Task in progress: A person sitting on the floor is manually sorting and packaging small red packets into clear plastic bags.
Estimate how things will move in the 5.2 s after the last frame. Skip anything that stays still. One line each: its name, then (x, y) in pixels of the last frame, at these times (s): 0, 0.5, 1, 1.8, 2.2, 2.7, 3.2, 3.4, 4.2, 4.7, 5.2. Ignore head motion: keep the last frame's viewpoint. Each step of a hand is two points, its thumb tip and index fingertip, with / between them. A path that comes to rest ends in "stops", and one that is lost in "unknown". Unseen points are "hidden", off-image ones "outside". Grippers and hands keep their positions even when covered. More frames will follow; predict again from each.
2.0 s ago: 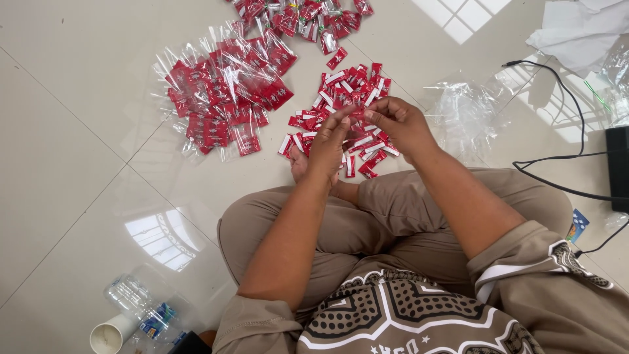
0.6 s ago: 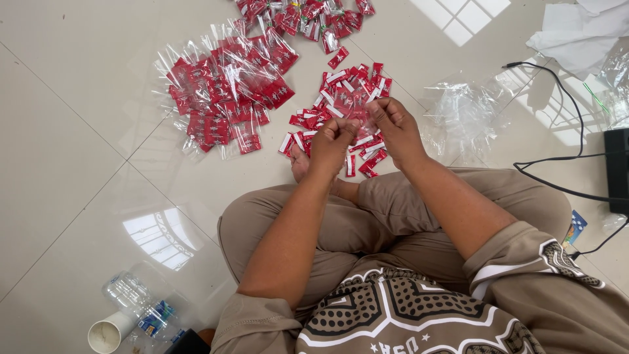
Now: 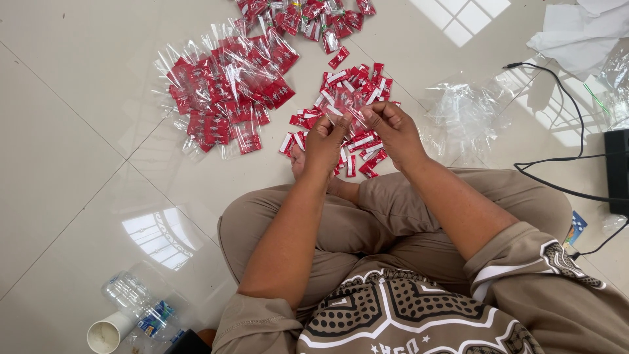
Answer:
small clear plastic bag: (351, 104) (348, 104) (336, 108) (345, 109) (345, 108) (351, 118) (348, 126) (350, 126) (350, 126) (350, 115) (343, 133)
left hand: (349, 116)/(349, 124) (348, 117)/(348, 116) (331, 108)/(333, 111) (340, 116)/(340, 117) (331, 113)/(346, 121) (333, 112)/(349, 119) (345, 102)/(351, 109) (339, 110)/(352, 110) (332, 122)/(334, 111) (332, 116)/(333, 101) (336, 112)/(340, 98)
right hand: (366, 110)/(364, 114) (363, 117)/(362, 116) (373, 110)/(371, 106) (368, 129)/(352, 115) (364, 142)/(342, 119) (356, 148)/(340, 120) (352, 158)/(339, 118) (344, 147)/(338, 118) (354, 164)/(342, 121) (362, 150)/(350, 104) (350, 166)/(336, 129)

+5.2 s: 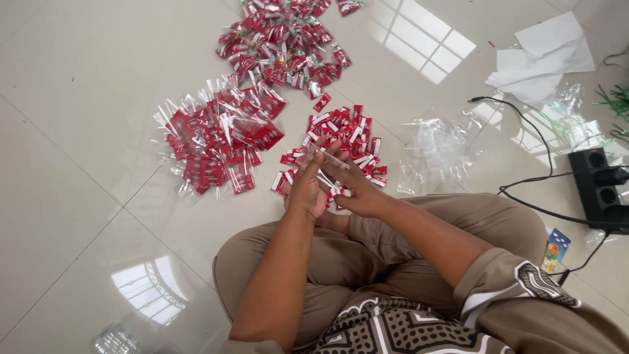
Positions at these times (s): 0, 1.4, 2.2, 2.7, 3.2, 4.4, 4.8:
small clear plastic bag: (328, 169) (333, 168) (331, 160) (330, 160) (324, 154) (342, 157) (346, 159)
left hand: (319, 151)/(323, 138) (317, 155)/(332, 150) (314, 152)/(322, 138) (314, 158)/(324, 154) (315, 146)/(327, 142) (328, 154)/(324, 147) (327, 154)/(328, 147)
right hand: (337, 198)/(322, 165) (343, 198)/(329, 165) (345, 200)/(328, 181) (342, 190)/(326, 159) (340, 190)/(323, 154) (336, 174)/(333, 154) (347, 183)/(334, 146)

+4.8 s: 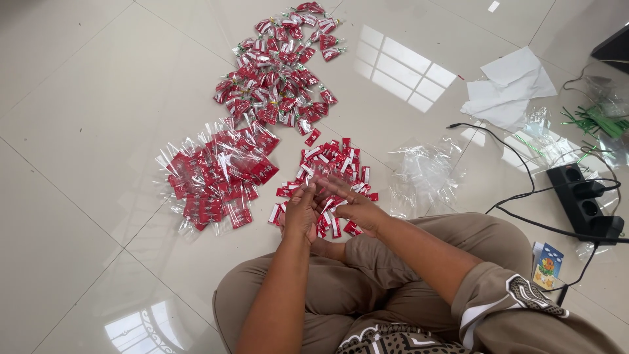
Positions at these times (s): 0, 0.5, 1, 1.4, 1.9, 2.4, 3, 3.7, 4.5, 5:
small clear plastic bag: (330, 190) (331, 182) (325, 187) (314, 203) (313, 195) (311, 193) (315, 189) (299, 197) stops
blue and yellow picture card: (547, 266) (547, 266) (547, 266) (547, 266) (547, 266) (547, 266) (547, 266) (547, 266) (539, 246) (536, 195)
left hand: (313, 186)/(314, 179) (313, 184)/(318, 184) (309, 186)/(314, 184) (293, 184)/(295, 170) (291, 186)/(299, 168) (289, 180)/(294, 162) (297, 182)/(302, 165) (279, 180)/(285, 167) (279, 187)/(286, 175) (281, 188)/(289, 176)
right hand: (332, 213)/(318, 179) (328, 212)/(334, 184) (316, 207)/(311, 180) (325, 231)/(304, 202) (328, 227)/(310, 193) (322, 233)/(309, 202) (315, 208)/(312, 194) (365, 242)/(349, 219) (537, 258)/(550, 252) (544, 212)/(543, 198)

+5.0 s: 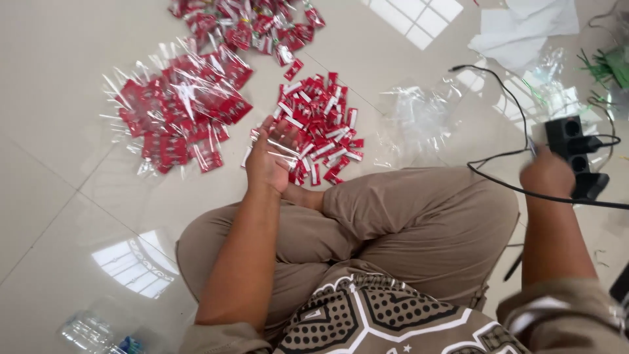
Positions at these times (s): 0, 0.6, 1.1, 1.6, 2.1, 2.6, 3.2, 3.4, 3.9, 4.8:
small clear plastic bag: (280, 148) (275, 151) (287, 144) (298, 139) (307, 130) (300, 127) (291, 119) (289, 125) (291, 124) (294, 129)
blue and yellow picture card: (533, 148) (469, 38) (469, 38) (469, 38) (469, 38) (469, 38) (469, 38) (468, 28) (448, 30) hidden
left hand: (262, 132)/(271, 119) (255, 132)/(261, 117) (264, 128)/(274, 108) (280, 122)/(287, 102) (314, 135)/(312, 124) (307, 135)/(301, 127) (288, 119)/(289, 125) (290, 125)/(294, 119) (290, 128)/(290, 117) (293, 134)/(294, 130)
right hand: (538, 167)/(539, 152) (529, 181)/(533, 174) (322, 152)/(319, 139) (313, 139)/(315, 130) (322, 131)/(325, 134) (321, 131)/(318, 131) (417, 47)/(418, 43) (435, 27)/(451, 18) (444, 41)/(459, 21) outside

